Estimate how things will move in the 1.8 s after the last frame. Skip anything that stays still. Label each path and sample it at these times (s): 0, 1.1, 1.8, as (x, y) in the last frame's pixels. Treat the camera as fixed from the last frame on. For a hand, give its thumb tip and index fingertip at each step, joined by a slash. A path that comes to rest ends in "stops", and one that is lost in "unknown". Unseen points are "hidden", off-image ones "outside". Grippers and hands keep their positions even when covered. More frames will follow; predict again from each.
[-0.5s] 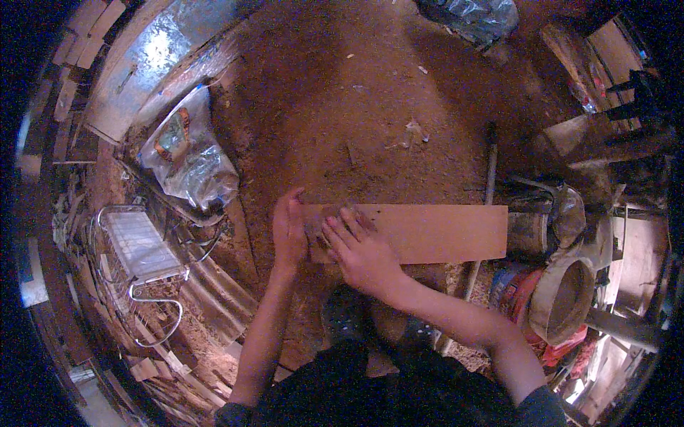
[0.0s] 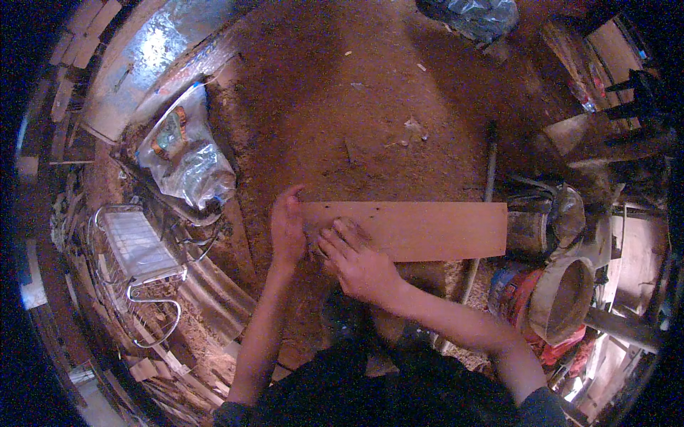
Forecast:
wooden plank: (405, 232) (404, 230) (388, 230)
left hand: (294, 199)/(300, 189) (291, 204)/(291, 189) (363, 256)/(347, 222)
right hand: (329, 266)/(323, 240) (341, 279)/(328, 251) (506, 198)/(483, 188)

